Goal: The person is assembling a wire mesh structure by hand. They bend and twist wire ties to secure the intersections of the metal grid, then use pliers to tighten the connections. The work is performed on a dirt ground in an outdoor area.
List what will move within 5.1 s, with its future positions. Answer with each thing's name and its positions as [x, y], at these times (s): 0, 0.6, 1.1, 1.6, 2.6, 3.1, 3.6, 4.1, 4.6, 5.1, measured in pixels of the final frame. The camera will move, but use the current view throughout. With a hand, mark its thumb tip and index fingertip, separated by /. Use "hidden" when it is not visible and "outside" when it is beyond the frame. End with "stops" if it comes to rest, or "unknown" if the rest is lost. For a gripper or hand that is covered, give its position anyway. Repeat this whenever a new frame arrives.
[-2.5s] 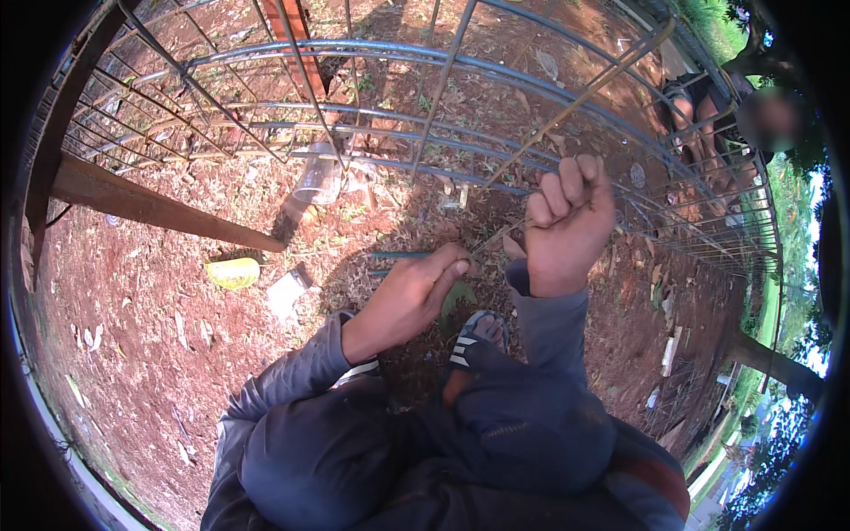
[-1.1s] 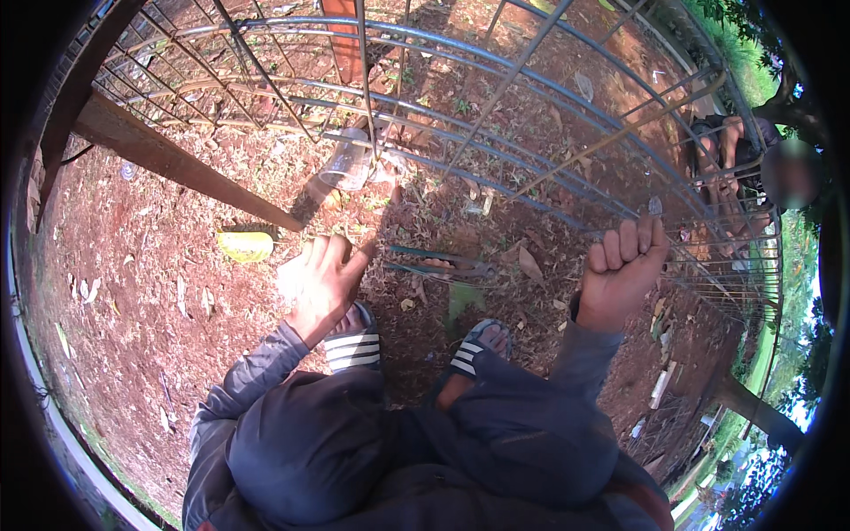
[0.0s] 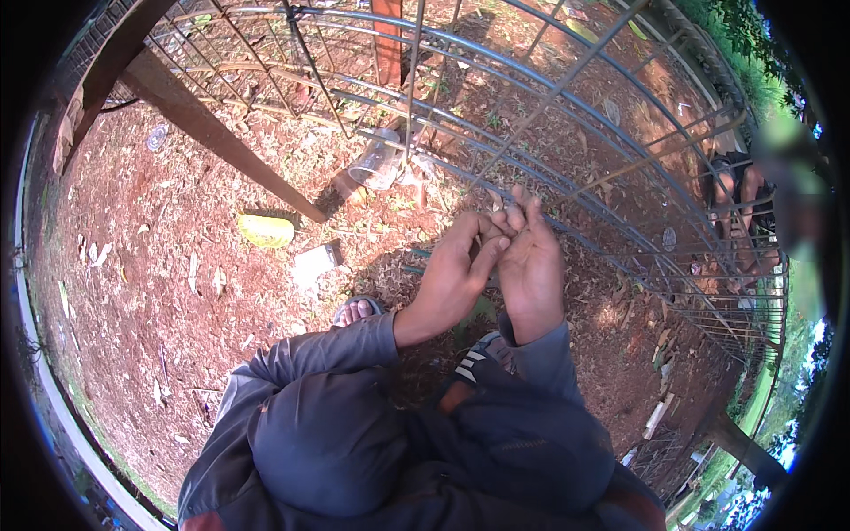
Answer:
clear plastic cup: [379, 159] [379, 159] [379, 159] [379, 159] [346, 231] [191, 368] [156, 332] stops
thin tie wire: [506, 228] [516, 264] [512, 277] [441, 263] [256, 256] [315, 211] [371, 189] [373, 151] [360, 148] [350, 135]
left hand: [501, 241]/[492, 242] [503, 274]/[493, 285] [494, 280]/[485, 311] [421, 273]/[437, 282] [268, 293]/[276, 280] [297, 281]/[304, 267] [370, 216]/[369, 203] [359, 165]/[362, 157] [350, 167]/[350, 157] [343, 152]/[341, 136]
right hand: [546, 201]/[514, 191] [597, 209]/[574, 233] [599, 201]/[593, 240] [500, 175]/[501, 210] [364, 206]/[356, 195] [303, 339]/[306, 343] [388, 151]/[388, 135] [379, 125]/[387, 130] [359, 143]/[375, 130] [356, 137]/[365, 130]

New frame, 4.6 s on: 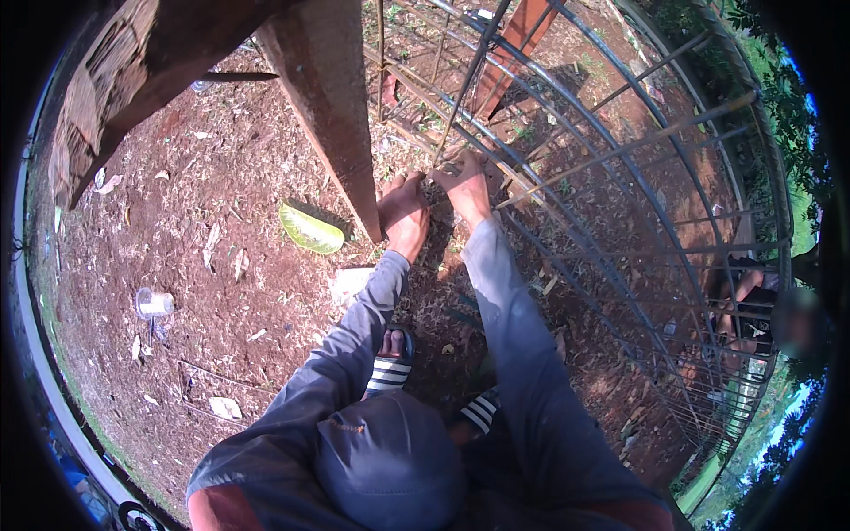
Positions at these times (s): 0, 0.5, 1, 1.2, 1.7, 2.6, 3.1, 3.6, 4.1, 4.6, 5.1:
thin tie wire: [432, 174] [430, 159] [429, 156] [429, 157] [421, 152] [430, 157] [428, 166] [426, 170] [440, 172] stops
left hand: [417, 191]/[419, 179] [417, 175]/[419, 157] [429, 149]/[431, 143] [429, 145]/[430, 138] [407, 154]/[405, 147] [426, 157]/[429, 143] [422, 174]/[417, 179] [413, 173]/[412, 180] [439, 171]/[436, 182] [430, 174]/[435, 173] [431, 165]/[419, 173]
right hand: [433, 169]/[451, 159] [435, 164]/[446, 160] [433, 168]/[442, 160] [432, 167]/[443, 159] [427, 165]/[441, 157] [426, 163]/[437, 150] [433, 168]/[442, 162] [433, 172]/[443, 163] [427, 195]/[439, 173] [451, 190]/[453, 179] [445, 206]/[444, 204]

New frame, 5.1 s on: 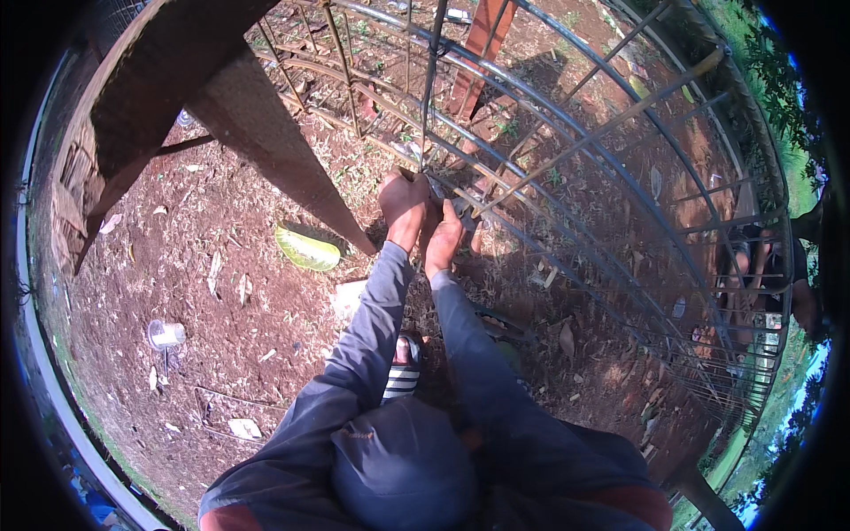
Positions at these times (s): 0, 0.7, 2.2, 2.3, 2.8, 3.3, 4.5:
green-handled pliers: [498, 327] [498, 327] [475, 404] [493, 402] [439, 331] [424, 269] [412, 232]
left hand: [418, 172]/[408, 182] [469, 318]/[477, 297] [412, 387]/[419, 377] [417, 381]/[428, 375] [392, 360]/[402, 347] [395, 325]/[423, 272] [395, 296]/[421, 263]
right hand: [436, 212]/[435, 209] [488, 264]/[483, 258] [584, 420]/[580, 418] [580, 407]/[575, 406] [563, 449]/[568, 440] [559, 421]/[563, 400] [420, 231]/[415, 232]

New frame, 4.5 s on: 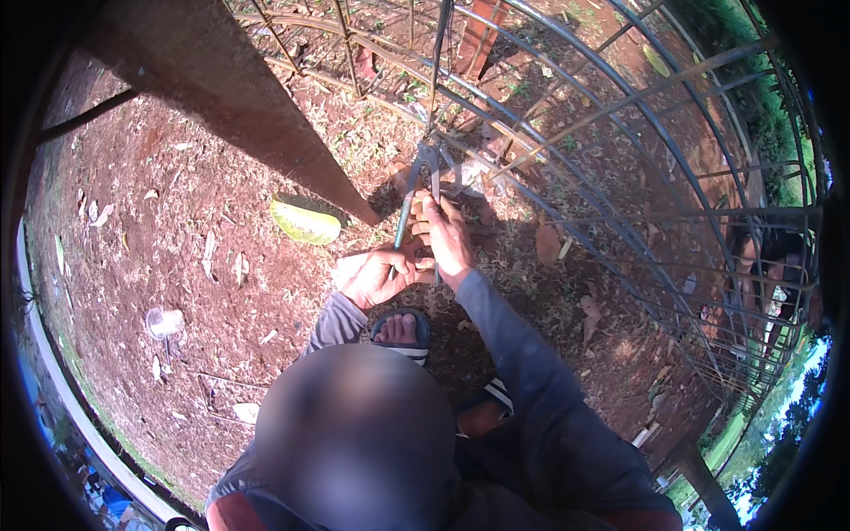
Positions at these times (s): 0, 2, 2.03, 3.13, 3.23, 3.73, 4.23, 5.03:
green-handled pliers: [421, 199] [410, 201] [411, 202] [415, 203] [417, 205] [408, 205] [407, 205] [441, 232]
left hand: [401, 268]/[429, 233] [416, 242]/[420, 252] [414, 241]/[415, 252] [395, 253]/[418, 254] [410, 260]/[418, 266] [384, 246]/[410, 264] [420, 264]/[383, 253] [402, 332]/[443, 277]
right hand: [428, 198]/[422, 199] [413, 163]/[410, 173] [414, 161]/[412, 170] [422, 166]/[421, 175] [416, 168]/[398, 179] [411, 180]/[399, 176] [402, 170]/[394, 178] [451, 212]/[427, 208]

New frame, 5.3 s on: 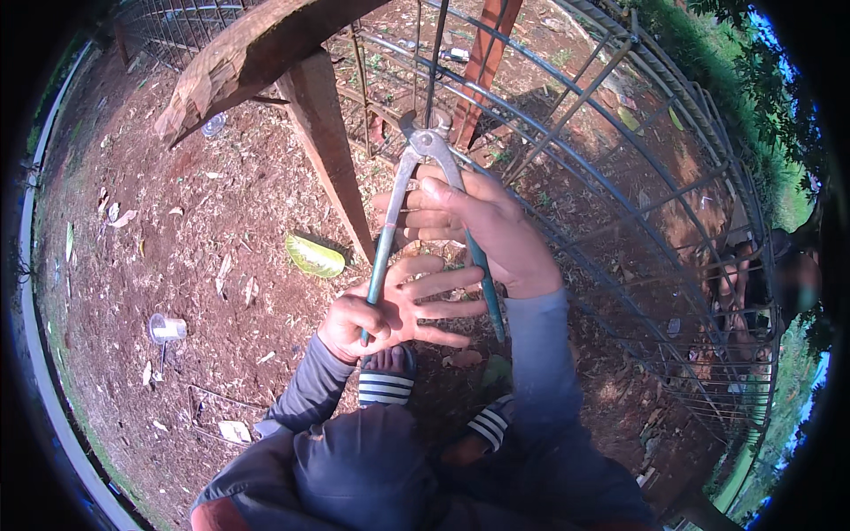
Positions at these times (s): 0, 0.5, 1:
green-handled pliers: [429, 206] [434, 170] [426, 169]
left hand: [376, 337]/[449, 255] [380, 286]/[441, 209] [398, 272]/[449, 220]
right hand: [437, 182]/[410, 183] [443, 124]/[418, 145] [434, 116]/[412, 133]

